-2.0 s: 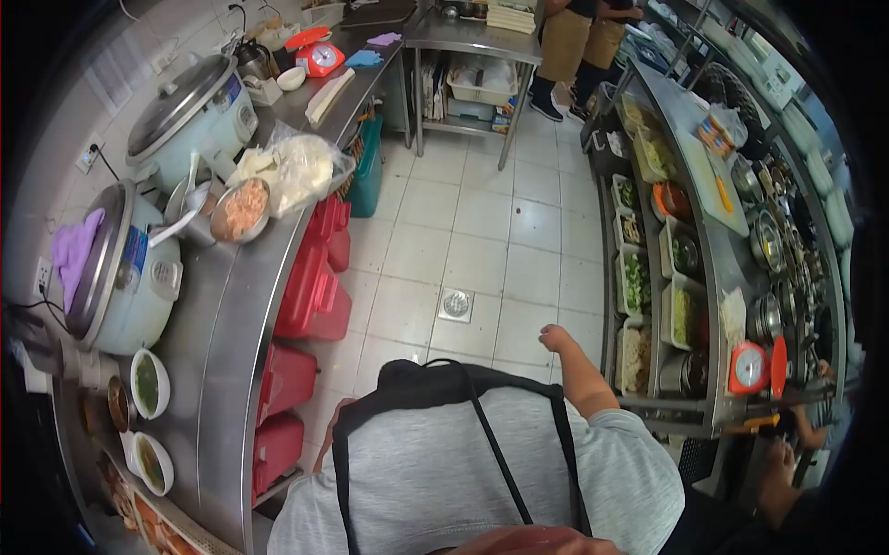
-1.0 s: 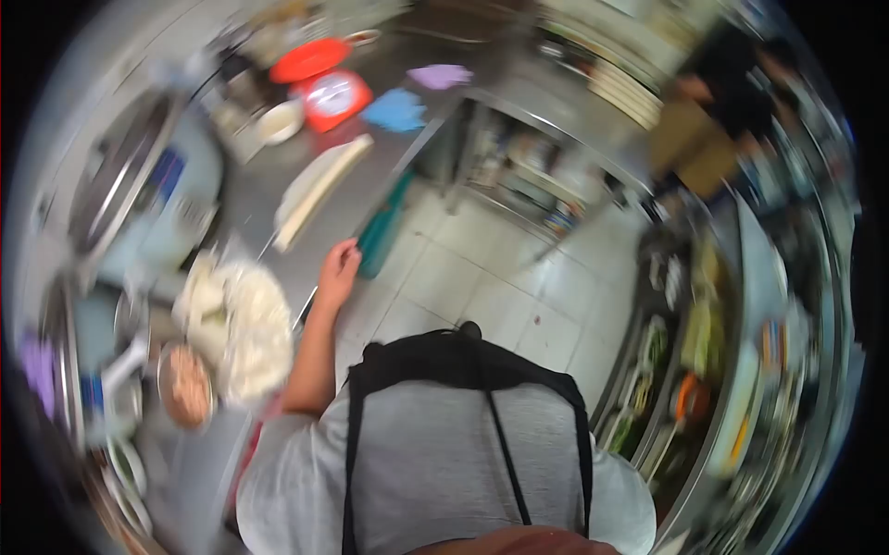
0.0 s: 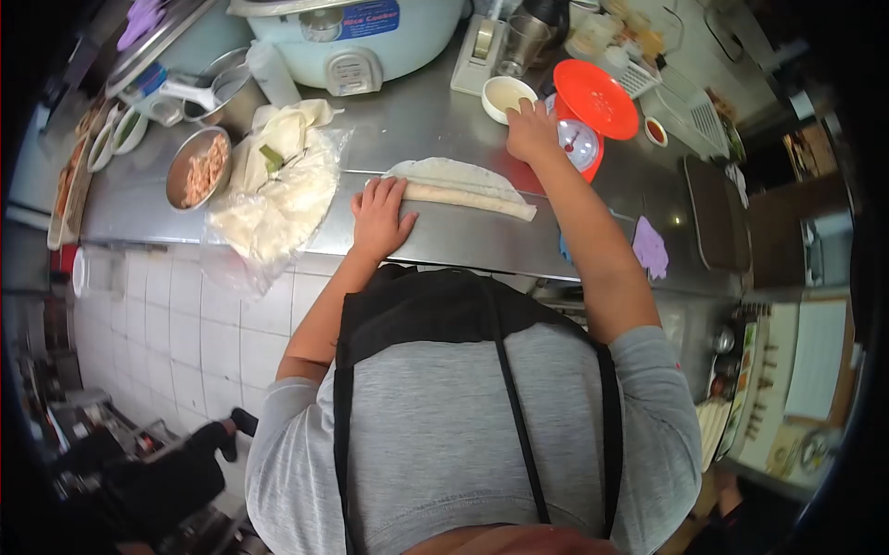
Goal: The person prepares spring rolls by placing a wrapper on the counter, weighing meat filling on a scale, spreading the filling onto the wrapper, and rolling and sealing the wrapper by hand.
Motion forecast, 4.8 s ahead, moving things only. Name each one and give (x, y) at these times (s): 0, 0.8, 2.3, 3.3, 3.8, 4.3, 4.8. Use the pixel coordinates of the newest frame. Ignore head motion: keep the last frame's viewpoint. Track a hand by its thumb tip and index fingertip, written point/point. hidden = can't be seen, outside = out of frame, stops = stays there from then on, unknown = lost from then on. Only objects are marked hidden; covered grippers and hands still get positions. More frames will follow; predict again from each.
left hand: (411, 216)/(403, 180) (449, 215)/(442, 182) (416, 206)/(405, 180) (414, 205)/(402, 180) (394, 210)/(378, 184) stops
right hand: (518, 134)/(514, 118) (541, 197)/(509, 192) (504, 171)/(472, 168) (483, 136)/(461, 126) (468, 148)/(447, 142) (426, 165)/(398, 167) (419, 167)/(391, 178)

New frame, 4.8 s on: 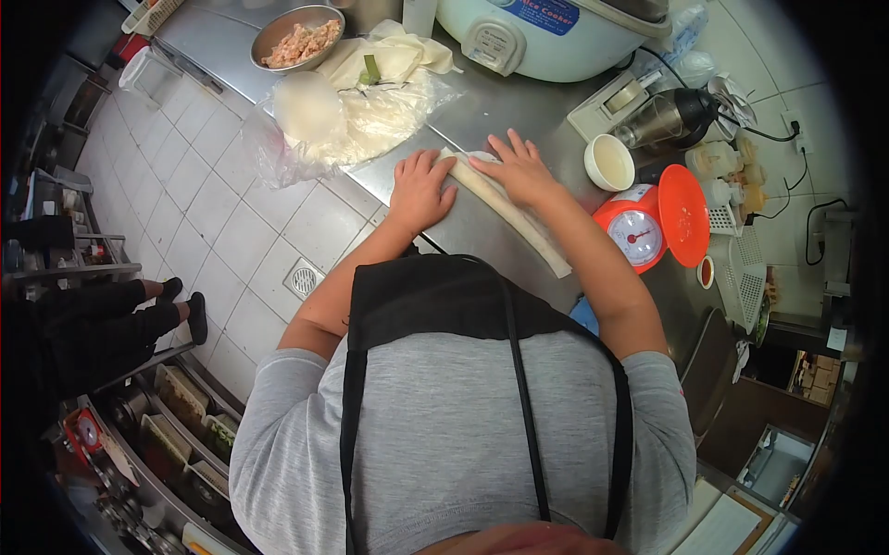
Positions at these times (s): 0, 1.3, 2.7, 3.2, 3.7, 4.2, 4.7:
long spring roll: (507, 207) (516, 212) (531, 189) (534, 188) (514, 196) (529, 194) (566, 205)
left hand: (450, 189)/(452, 159) (493, 200)/(494, 188) (519, 184)/(521, 173) (526, 190)/(531, 176) (513, 190)/(513, 169) (555, 135)/(550, 140) (628, 205)/(627, 197)
right hand: (499, 168)/(468, 160) (553, 262)/(558, 255) (551, 211)/(553, 201) (536, 205)/(543, 187) (519, 224)/(527, 208) (528, 228)/(533, 206) (634, 218)/(634, 185)

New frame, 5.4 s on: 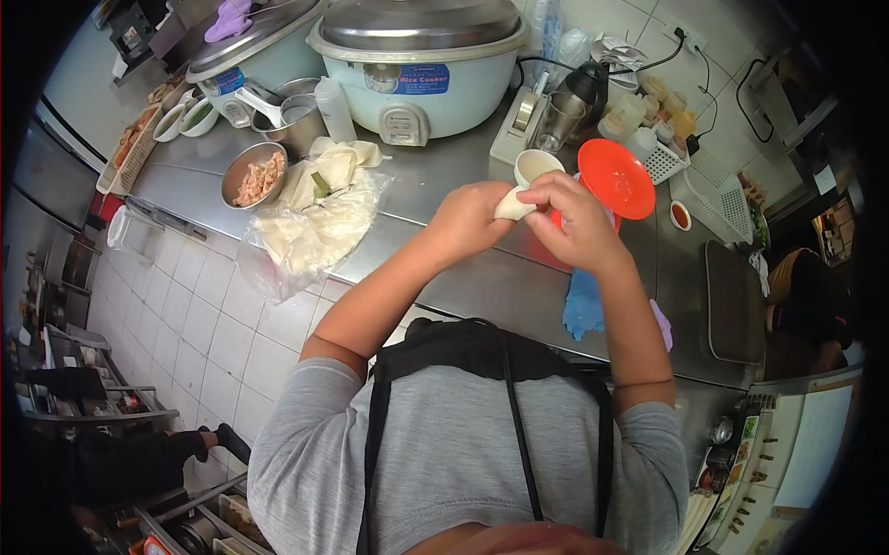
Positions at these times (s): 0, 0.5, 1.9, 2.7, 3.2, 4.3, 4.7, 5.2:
long spring roll: (497, 219) (514, 220) (525, 226) (540, 232) (516, 236) (494, 221) (560, 244) (535, 244)
left hand: (514, 220)/(517, 206) (526, 222)/(528, 209) (559, 216)/(559, 188) (561, 247)/(558, 237) (551, 240)/(537, 235) (427, 126)/(459, 158) (464, 213)/(539, 227) (570, 253)/(576, 235)
right hand: (529, 213)/(525, 200) (532, 205)/(537, 195) (513, 246)/(505, 218) (561, 238)/(556, 227) (561, 241)/(548, 226) (522, 288)/(519, 274) (634, 214)/(633, 189) (564, 242)/(573, 215)

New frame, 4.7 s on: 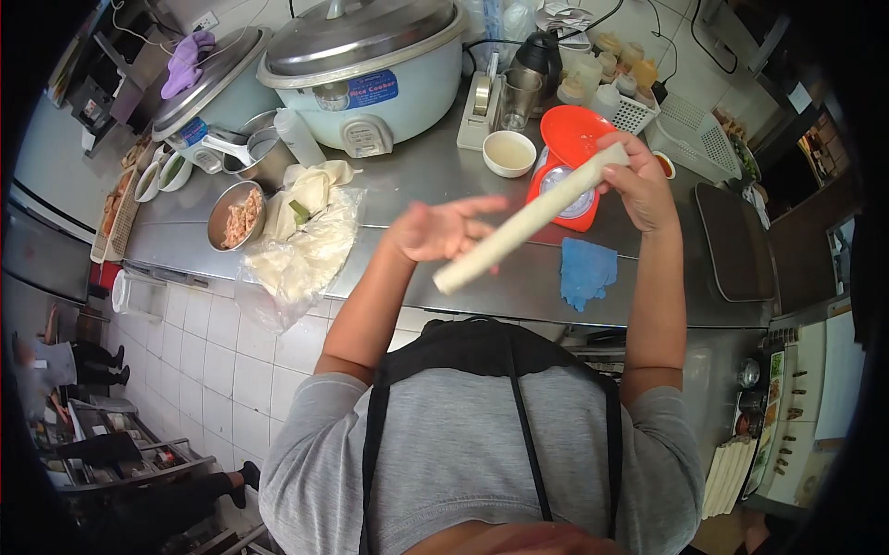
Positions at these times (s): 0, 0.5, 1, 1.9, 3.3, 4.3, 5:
long spring roll: (531, 219) (501, 224) (500, 226) (492, 212) (504, 203) (501, 216) (499, 229)
left hand: (422, 210)/(505, 207) (540, 226)/(543, 206) (531, 222)/(538, 209) (527, 202)/(530, 200) (517, 200)/(507, 190) (534, 214)/(531, 212) (534, 218)/(530, 217)
right hand: (599, 172)/(593, 146) (529, 216)/(531, 187) (526, 238)/(525, 205) (543, 222)/(520, 193) (517, 201)/(520, 184) (522, 203)/(524, 194) (506, 249)/(515, 205)

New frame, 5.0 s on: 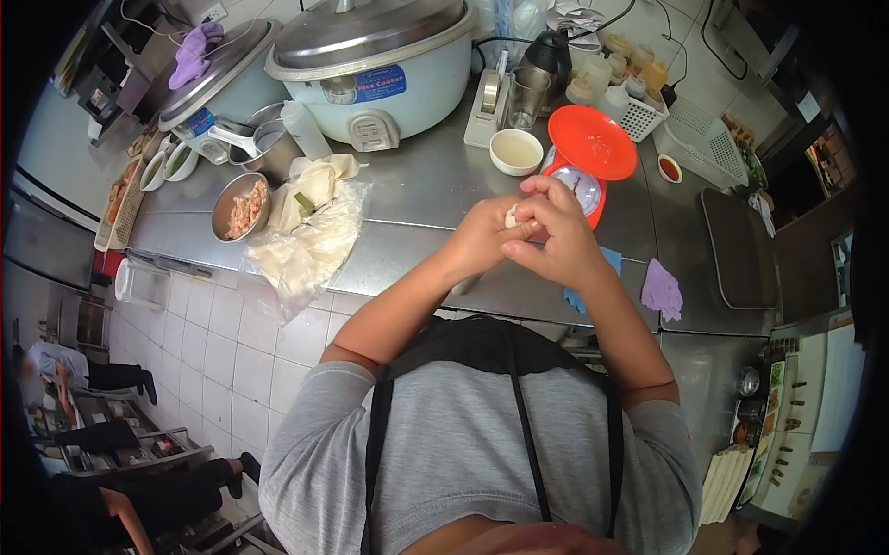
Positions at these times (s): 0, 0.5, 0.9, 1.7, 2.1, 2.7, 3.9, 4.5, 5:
long spring roll: (503, 228) (509, 243) (504, 213) (512, 213) (505, 210) (503, 207) (510, 214) (508, 229) (500, 237)
left hand: (538, 218)/(534, 216) (543, 226)/(548, 219) (537, 212)/(536, 213) (528, 213)/(528, 205) (529, 211)/(526, 210) (526, 210)/(520, 206) (530, 218)/(521, 207) (528, 223)/(522, 221) (468, 132)/(509, 173)
right hand: (510, 247)/(520, 204) (511, 267)/(498, 254) (542, 211)/(544, 199) (528, 210)/(532, 206) (521, 207)/(523, 189) (518, 212)/(520, 200) (525, 217)/(532, 203) (546, 233)/(522, 216) (481, 271)/(478, 242)

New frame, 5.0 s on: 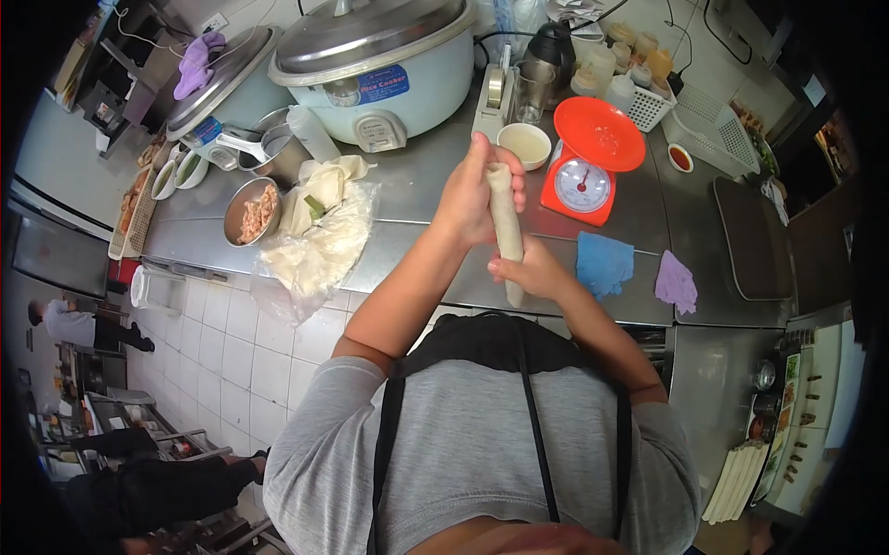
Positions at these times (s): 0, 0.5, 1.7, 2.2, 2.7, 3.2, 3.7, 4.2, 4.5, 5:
long spring roll: (507, 233) (485, 235) (738, 484) (735, 488) (737, 478) stops
left hand: (468, 129)/(512, 168) (419, 136)/(455, 158) (706, 364)/(705, 376) (700, 367)/(698, 378) (677, 359)/(675, 368) (531, 289)/(543, 297) (262, 244)/(279, 242) (284, 279)/(286, 288) (308, 271)/(312, 269) (312, 292)/(301, 262)
right hand: (488, 268)/(486, 239) (508, 222)/(468, 247) (736, 479)/(748, 472) (737, 479)/(750, 474) (725, 455)/(735, 449) (656, 388)/(667, 379) (476, 272)/(477, 257) stops

